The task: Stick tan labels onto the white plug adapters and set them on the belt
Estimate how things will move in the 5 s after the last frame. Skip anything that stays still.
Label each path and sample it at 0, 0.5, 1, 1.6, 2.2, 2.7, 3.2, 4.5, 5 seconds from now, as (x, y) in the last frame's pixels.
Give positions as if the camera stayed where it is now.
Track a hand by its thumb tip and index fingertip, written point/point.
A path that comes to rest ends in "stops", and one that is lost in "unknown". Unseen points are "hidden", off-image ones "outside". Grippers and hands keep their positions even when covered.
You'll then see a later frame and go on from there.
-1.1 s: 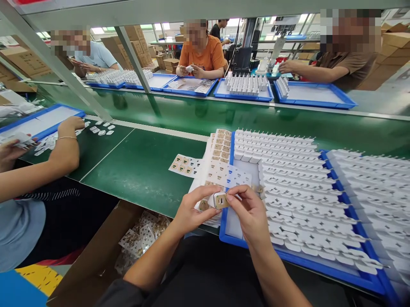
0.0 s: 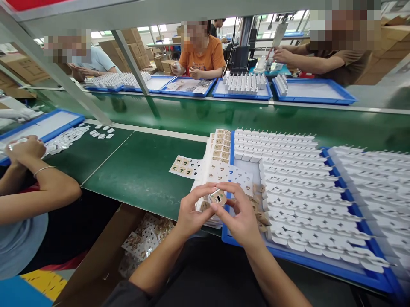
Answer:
white plug adapter: (216, 198) (220, 200) (218, 203) (214, 199) (196, 180) (149, 166) stops
tan label: (218, 198) (223, 201) (222, 206) (217, 197) (233, 209) hidden hidden hidden hidden
left hand: (217, 206)/(216, 190) (219, 207)/(219, 195) (222, 209)/(221, 201) (222, 209)/(214, 191) (198, 186)/(192, 175) (152, 169)/(142, 163) (186, 175)/(184, 165) (185, 180)/(186, 184) (182, 195)/(191, 199)
right hand: (216, 202)/(217, 187) (219, 201)/(220, 191) (225, 199)/(222, 195) (224, 204)/(221, 188) (240, 207)/(235, 207) (231, 190)/(222, 181) (229, 188)/(224, 185) (193, 192)/(190, 180) (209, 182)/(200, 173)

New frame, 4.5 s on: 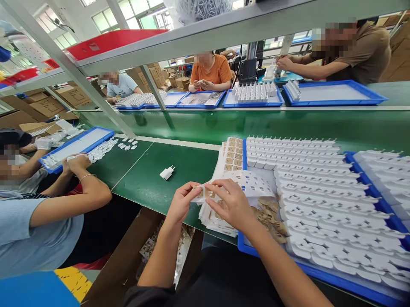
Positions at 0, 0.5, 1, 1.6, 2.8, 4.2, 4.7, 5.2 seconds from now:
white plug adapter: hidden hidden hidden hidden (257, 212) (256, 223) stops
left hand: (201, 186)/(201, 190) (199, 200)/(206, 205) (207, 188)/(206, 181) (203, 182)/(203, 185) (256, 213)/(250, 198) (263, 237)/(267, 214) (262, 235)/(267, 214) (259, 230)/(263, 211)
right hand: (209, 197)/(205, 186) (223, 188)/(214, 180) (218, 190)/(211, 182) (237, 196)/(233, 196) (292, 255)/(291, 258) (270, 222)/(272, 223) (266, 222)/(268, 222) (263, 220)/(265, 213)

